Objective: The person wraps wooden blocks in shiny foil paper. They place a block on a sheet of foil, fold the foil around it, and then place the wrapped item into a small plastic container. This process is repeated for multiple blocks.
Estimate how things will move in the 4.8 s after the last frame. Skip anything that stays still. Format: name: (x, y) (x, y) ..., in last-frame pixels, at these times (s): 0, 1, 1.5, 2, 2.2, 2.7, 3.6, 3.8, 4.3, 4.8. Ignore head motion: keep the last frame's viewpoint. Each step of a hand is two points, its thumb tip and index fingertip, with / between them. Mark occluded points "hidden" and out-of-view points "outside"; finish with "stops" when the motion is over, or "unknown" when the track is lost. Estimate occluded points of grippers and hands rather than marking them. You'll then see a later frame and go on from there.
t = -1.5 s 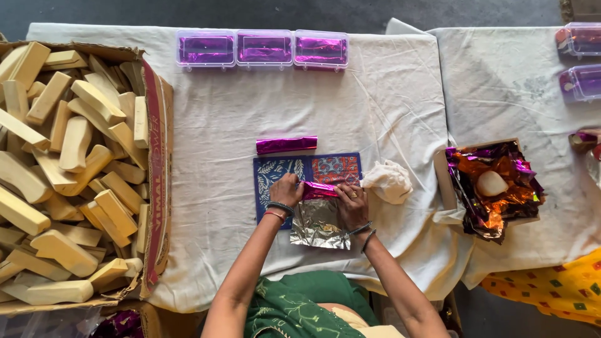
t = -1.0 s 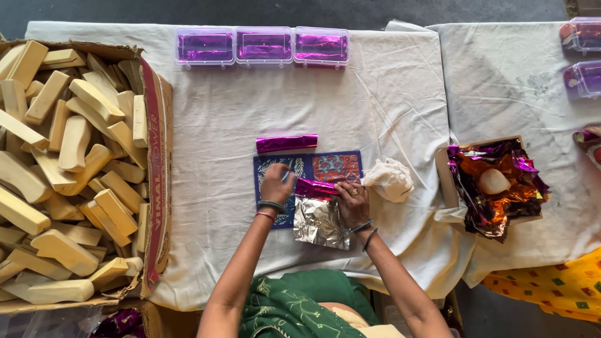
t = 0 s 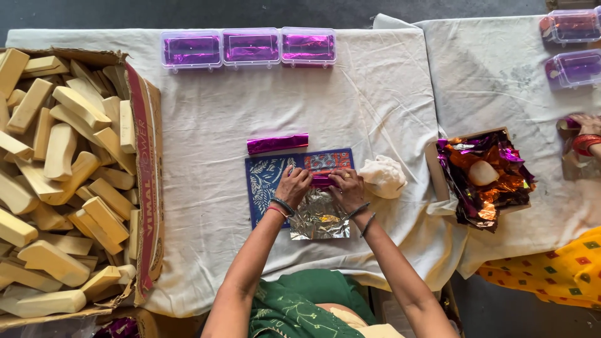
left hand: (307, 184)/(310, 175) (305, 183)/(309, 171) (303, 184)/(304, 171) (310, 189)/(307, 179) (311, 191)/(310, 181) (309, 192)/(308, 184) (294, 187)/(291, 184) (285, 181)/(282, 183) (292, 181)/(288, 186) (310, 196)/(309, 186)

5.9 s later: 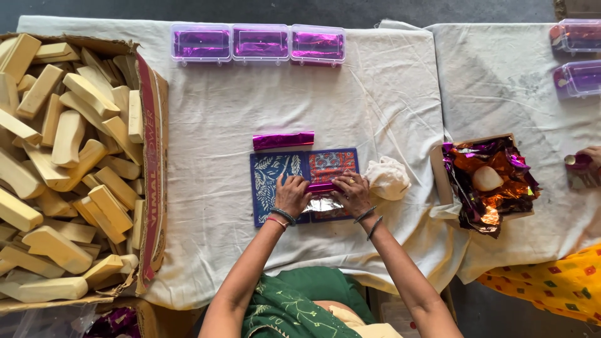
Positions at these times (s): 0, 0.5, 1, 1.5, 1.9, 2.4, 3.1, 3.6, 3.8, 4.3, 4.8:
block wrapped in magenta foil: (321, 189) (322, 188) (323, 191) (323, 196) (320, 199) (324, 199) (317, 201) (333, 161) (343, 150) (343, 140) (349, 142)
left hand: (310, 193)/(308, 181) (316, 191)/(312, 180) (316, 195)/(315, 184) (316, 207)/(313, 196) (312, 205)/(309, 191) (311, 207)/(309, 195) (312, 207)/(308, 196) (307, 201)/(302, 181) (306, 201)/(305, 184) stops
right hand: (332, 193)/(333, 180) (334, 193)/(334, 186) (334, 195)/(332, 183) (331, 204)/(331, 198) (331, 207)/(330, 194) (337, 207)/(340, 194) (330, 207)/(326, 194) (342, 164)/(339, 154) (351, 153)/(348, 145) (350, 142)/(346, 135) (366, 159)/(373, 144)

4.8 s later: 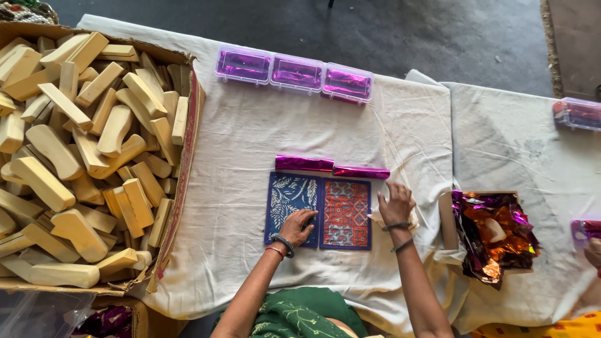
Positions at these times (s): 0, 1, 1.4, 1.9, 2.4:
left hand: (313, 227)/(317, 212) (302, 260)/(305, 243) (303, 264)/(303, 240) (300, 266)/(300, 246) (220, 257)/(220, 250)
right hand: (378, 194)/(386, 182) (381, 227)/(390, 215) (380, 234)/(390, 222) (383, 234)/(393, 223) (387, 231)/(396, 222)

